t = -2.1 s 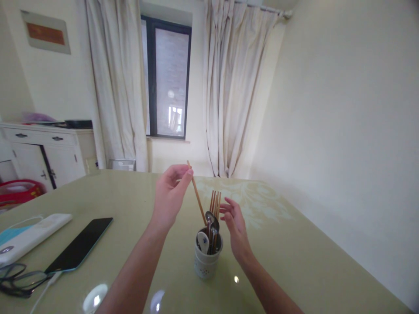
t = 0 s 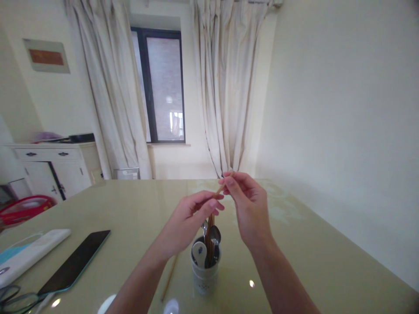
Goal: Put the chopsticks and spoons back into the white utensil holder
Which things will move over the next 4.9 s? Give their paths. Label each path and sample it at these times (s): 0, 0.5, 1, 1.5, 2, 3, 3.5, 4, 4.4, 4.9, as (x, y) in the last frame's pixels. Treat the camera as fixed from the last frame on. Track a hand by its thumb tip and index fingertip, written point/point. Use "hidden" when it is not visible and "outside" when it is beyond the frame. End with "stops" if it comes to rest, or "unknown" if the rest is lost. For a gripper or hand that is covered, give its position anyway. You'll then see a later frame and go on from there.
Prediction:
wooden chopstick: (219, 191) (172, 213) (164, 249) (170, 252) hidden hidden hidden hidden hidden hidden
wooden chopstick: hidden hidden hidden (214, 221) (227, 208) (170, 217) (168, 245) hidden hidden hidden
wooden chopstick: hidden hidden hidden hidden hidden hidden (210, 221) (229, 201) (213, 192) (171, 218)
left hand: (216, 196)/(220, 199) (185, 200)/(185, 205) (172, 226)/(174, 226) (179, 232)/(178, 228) (179, 224)/(180, 222) (170, 212)/(172, 217) (175, 226)/(177, 224) (181, 227)/(182, 222) (205, 194)/(212, 196) (175, 212)/(177, 218)
right hand: (228, 176)/(227, 174) (209, 197)/(209, 197) (210, 197)/(209, 198) (210, 198)/(211, 197) (234, 178)/(234, 179) (209, 199)/(209, 198) (211, 197)/(213, 196) (252, 172)/(258, 169) (225, 180)/(230, 179) (205, 204)/(207, 200)

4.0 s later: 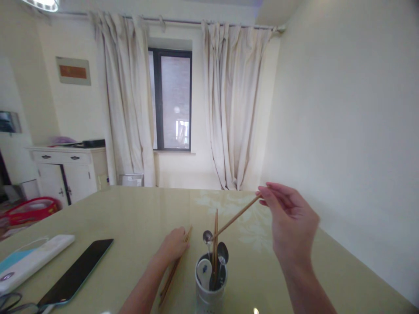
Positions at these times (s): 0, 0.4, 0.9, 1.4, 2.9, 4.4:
wooden chopstick: (236, 217) (221, 207) (174, 230) (169, 265) hidden hidden
wooden chopstick: hidden hidden (216, 242) (222, 231) hidden hidden
wooden chopstick: hidden hidden hidden (213, 243) (216, 211) hidden
small metal spoon: (208, 242) (208, 242) (208, 242) (208, 242) (208, 242) (179, 217)
left hand: (184, 241)/(185, 235) (213, 208)/(218, 210) (178, 224)/(180, 231) (179, 241)/(178, 240) (200, 202)/(206, 203) (181, 212)/(183, 220)
right hand: (261, 189)/(266, 185) (233, 196)/(238, 194) (210, 218)/(212, 214) (225, 203)/(226, 201) (243, 191)/(239, 191) (205, 231)/(205, 223)

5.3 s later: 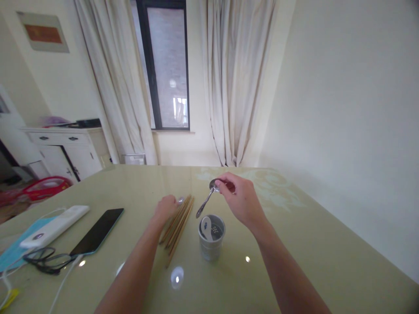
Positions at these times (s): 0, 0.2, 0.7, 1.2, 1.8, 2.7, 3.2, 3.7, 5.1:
large metal spoon: (208, 199) (202, 195) (176, 196) (177, 206) hidden hidden hidden hidden hidden
white ceramic spoon: (206, 228) (206, 228) (206, 228) (206, 229) (210, 187) (171, 205) (173, 229) stops
left hand: (177, 200)/(177, 203) (194, 181)/(198, 186) (181, 190)/(181, 194) (179, 202)/(177, 203) (216, 184)/(217, 190) (173, 200)/(173, 201) (186, 219)/(176, 205) (183, 219)/(182, 209) (186, 223)/(184, 209)
right hand: (217, 181)/(214, 186) (213, 183)/(209, 187) (205, 214)/(203, 205) (209, 217)/(207, 220) (223, 180)/(224, 180) (211, 200)/(212, 198) (220, 233)/(218, 213) (208, 249)/(215, 216) (210, 246)/(216, 220)

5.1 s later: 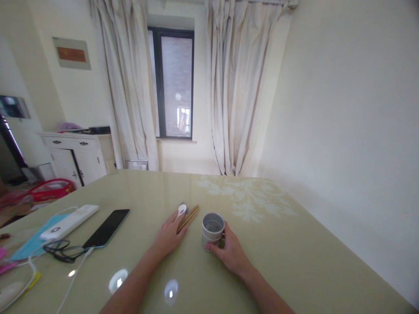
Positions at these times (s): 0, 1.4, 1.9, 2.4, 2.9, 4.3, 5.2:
wooden chopstick: hidden hidden hidden hidden hidden (196, 214) (221, 210)
wooden chopstick: hidden hidden hidden hidden (199, 208) (216, 219) hidden
wooden chopstick: hidden (189, 219) (238, 185) (214, 219) (214, 219) (213, 219) hidden
left hand: (185, 226)/(184, 213) (194, 210)/(193, 218) (212, 186)/(212, 194) (203, 223)/(201, 223) (201, 188)/(201, 192) (199, 211)/(199, 212) (198, 216)/(198, 218)
right hand: (206, 246)/(212, 223) (226, 205)/(223, 202) (242, 173)/(238, 177) (210, 202)/(212, 207) (214, 193)/(218, 195) (215, 196)/(218, 206) (224, 187)/(226, 197)

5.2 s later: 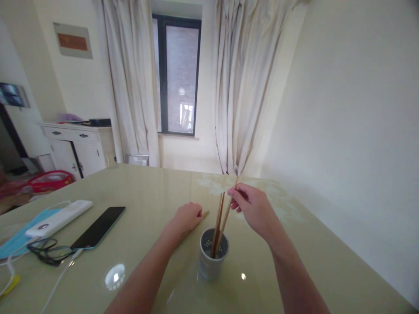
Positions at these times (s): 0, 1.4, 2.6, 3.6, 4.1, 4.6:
wooden chopstick: hidden hidden (196, 218) (232, 201) (225, 222) hidden
wooden chopstick: hidden (228, 197) (224, 224) hidden hidden hidden
left hand: (199, 218)/(199, 220) (223, 193)/(222, 201) (199, 209)/(198, 211) (201, 211)/(201, 213) (191, 225)/(194, 224) (201, 201)/(200, 203)
right hand: (230, 189)/(232, 201) (241, 178)/(238, 186) (224, 205)/(223, 212) (234, 187)/(235, 188) (227, 201)/(230, 216) (224, 204)/(233, 221)

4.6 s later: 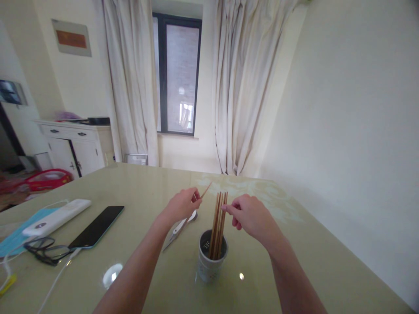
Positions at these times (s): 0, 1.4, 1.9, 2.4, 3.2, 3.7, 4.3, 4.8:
wooden chopstick: (198, 201) (228, 224) hidden hidden hidden hidden hidden hidden
large metal spoon: hidden hidden hidden hidden hidden (185, 217) (194, 205) (223, 211)
white ceramic spoon: (183, 222) (189, 213) (188, 213) (190, 202) (216, 227) (207, 243) stops
left hand: (200, 201)/(199, 202) (190, 223)/(190, 214) (190, 219)/(189, 210) (195, 202)/(194, 201) (190, 212)/(190, 213) (188, 222)/(188, 219) (197, 199)/(194, 204) (225, 204)/(222, 207)
right hand: (223, 204)/(232, 221) (223, 210)/(233, 221) (219, 213)/(228, 223) (223, 197)/(231, 211) (217, 213)/(220, 220) (209, 231)/(211, 235) (208, 211)/(214, 221) (232, 187)/(229, 192)

